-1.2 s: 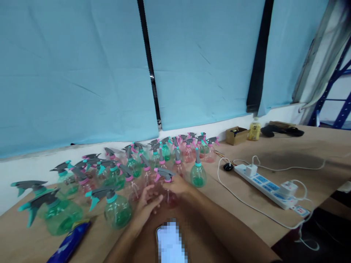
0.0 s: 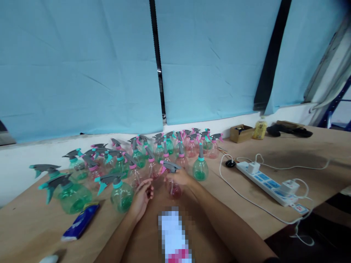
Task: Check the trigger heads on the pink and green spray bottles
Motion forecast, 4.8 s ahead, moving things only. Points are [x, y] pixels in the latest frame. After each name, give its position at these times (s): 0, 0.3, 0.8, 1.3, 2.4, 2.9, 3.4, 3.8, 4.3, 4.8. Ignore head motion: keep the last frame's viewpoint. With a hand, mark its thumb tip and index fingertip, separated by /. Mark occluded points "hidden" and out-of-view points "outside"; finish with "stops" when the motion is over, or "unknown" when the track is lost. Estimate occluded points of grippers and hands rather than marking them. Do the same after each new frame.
pink spray bottle: [175, 183] [174, 183] [175, 182] [175, 182] [106, 219] [115, 222] stops
green spray bottle: [122, 194] [122, 194] [122, 194] [122, 194] [122, 194] [122, 194] [123, 193] [138, 170] [171, 176] [170, 181]
right hand: [168, 177]/[165, 175] [168, 177]/[165, 175] [168, 178]/[166, 175] [168, 175]/[165, 172] [92, 212]/[107, 209] [99, 216]/[99, 201] [115, 180]/[116, 177] [142, 149]/[143, 148] [164, 159]/[163, 156] [162, 172]/[154, 168]

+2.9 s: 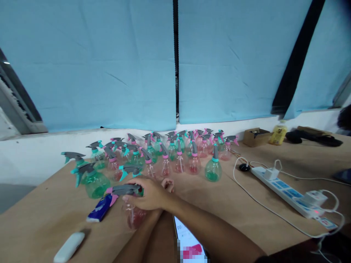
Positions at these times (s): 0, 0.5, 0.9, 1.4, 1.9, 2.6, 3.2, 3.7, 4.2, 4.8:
green spray bottle: [136, 175] [140, 184] [157, 163] [187, 172] [186, 177] [185, 178] [183, 179] stops
right hand: [124, 201]/[123, 188] [134, 171]/[135, 169] [162, 143]/[162, 142] [180, 155]/[179, 153] [178, 167]/[170, 163] [178, 168]/[172, 167] stops

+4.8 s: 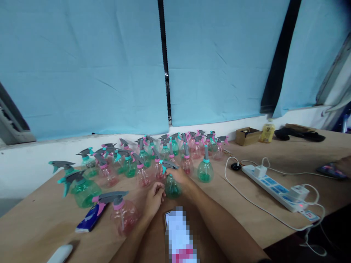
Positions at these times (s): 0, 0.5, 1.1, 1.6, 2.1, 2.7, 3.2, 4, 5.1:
green spray bottle: [173, 183] [172, 183] [167, 184] [134, 188] [129, 191] stops
pink spray bottle: [143, 175] [143, 175] [143, 175] [143, 175] [143, 175] [145, 175] [171, 182] [172, 184] [170, 185]
left hand: [164, 188]/[164, 189] [165, 186]/[164, 186] [166, 192]/[167, 193] [167, 195]/[167, 200] [158, 187]/[160, 190] [146, 185]/[150, 189] [152, 183]/[154, 189] [157, 184]/[159, 190] [158, 184]/[161, 190]
right hand: [167, 172]/[162, 171] [168, 169]/[166, 166] [164, 170]/[164, 174] [131, 174]/[130, 174] [131, 166]/[133, 168] [138, 167]/[137, 162] [165, 169]/[163, 169] [166, 175]/[162, 174] [165, 176]/[160, 175]

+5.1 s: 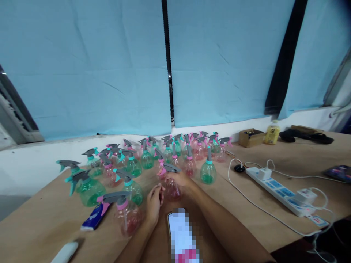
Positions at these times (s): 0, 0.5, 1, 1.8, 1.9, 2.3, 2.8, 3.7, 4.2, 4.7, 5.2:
pink spray bottle: [173, 186] [173, 184] [170, 183] [158, 181] [157, 181] [146, 178] stops
pink spray bottle: [162, 167] [162, 167] [162, 167] [162, 167] [162, 167] [162, 167] [161, 170] [173, 185] stops
left hand: [161, 184]/[164, 191] [161, 184]/[164, 191] [165, 186]/[166, 194] [166, 187]/[168, 190] [165, 187]/[167, 188] [164, 187]/[160, 180] [162, 186]/[154, 179] [163, 186]/[163, 185] [164, 187]/[164, 188] stops
right hand: [168, 177]/[163, 175] [166, 176]/[164, 177] [164, 174]/[162, 173] [159, 178]/[156, 173] [158, 179]/[156, 172] [159, 176]/[156, 169] [158, 156]/[159, 148] [168, 177]/[164, 177] stops

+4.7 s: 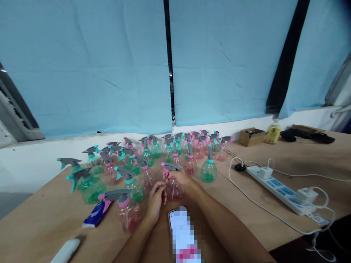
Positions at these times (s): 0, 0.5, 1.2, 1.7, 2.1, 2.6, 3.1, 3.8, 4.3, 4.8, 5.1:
pink spray bottle: [174, 184] [174, 184] [174, 181] [169, 176] [167, 174] [164, 171] stops
pink spray bottle: [176, 160] [176, 160] [176, 160] [176, 160] [176, 160] [176, 160] [176, 160] [176, 166] [178, 175] [178, 183] [179, 184]
left hand: [166, 185]/[166, 187] [166, 185]/[166, 187] [164, 185]/[164, 181] [167, 185]/[168, 188] [167, 184]/[167, 183] [166, 184]/[165, 178] [166, 184]/[166, 178] [166, 184]/[167, 177] [166, 184]/[165, 177] [167, 185]/[168, 183] [168, 186]/[169, 185]
right hand: [169, 176]/[165, 177] [170, 176]/[166, 176] [168, 171]/[166, 164] [170, 176]/[167, 166] [166, 175]/[166, 164] [169, 172]/[168, 164] [174, 171]/[173, 158] [174, 166]/[176, 159] [174, 164]/[174, 157] [172, 174]/[169, 174] [173, 173]/[167, 171]

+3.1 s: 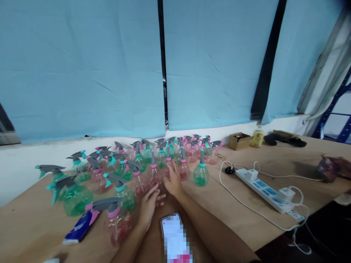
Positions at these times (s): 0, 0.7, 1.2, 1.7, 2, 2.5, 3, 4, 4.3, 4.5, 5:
pink spray bottle: [168, 166] [169, 171] [172, 181] [170, 189] [172, 189] [173, 188] [172, 188] [172, 185] [172, 182] [172, 181] [173, 176]
left hand: [158, 191]/[159, 184] [159, 190]/[160, 183] [159, 190]/[158, 183] [160, 191]/[161, 189] [161, 192]/[162, 191] [163, 193]/[163, 194] [162, 193]/[164, 194] [162, 192]/[163, 188] [164, 192]/[165, 191] stops
right hand: [167, 177]/[166, 164] [167, 172]/[169, 165] [167, 169]/[167, 162] [165, 180]/[162, 180] [166, 179]/[160, 177] [167, 180]/[165, 182] [168, 182]/[166, 184] [166, 174]/[164, 174] [169, 178]/[169, 166] [169, 181]/[172, 163] [168, 178]/[175, 162]

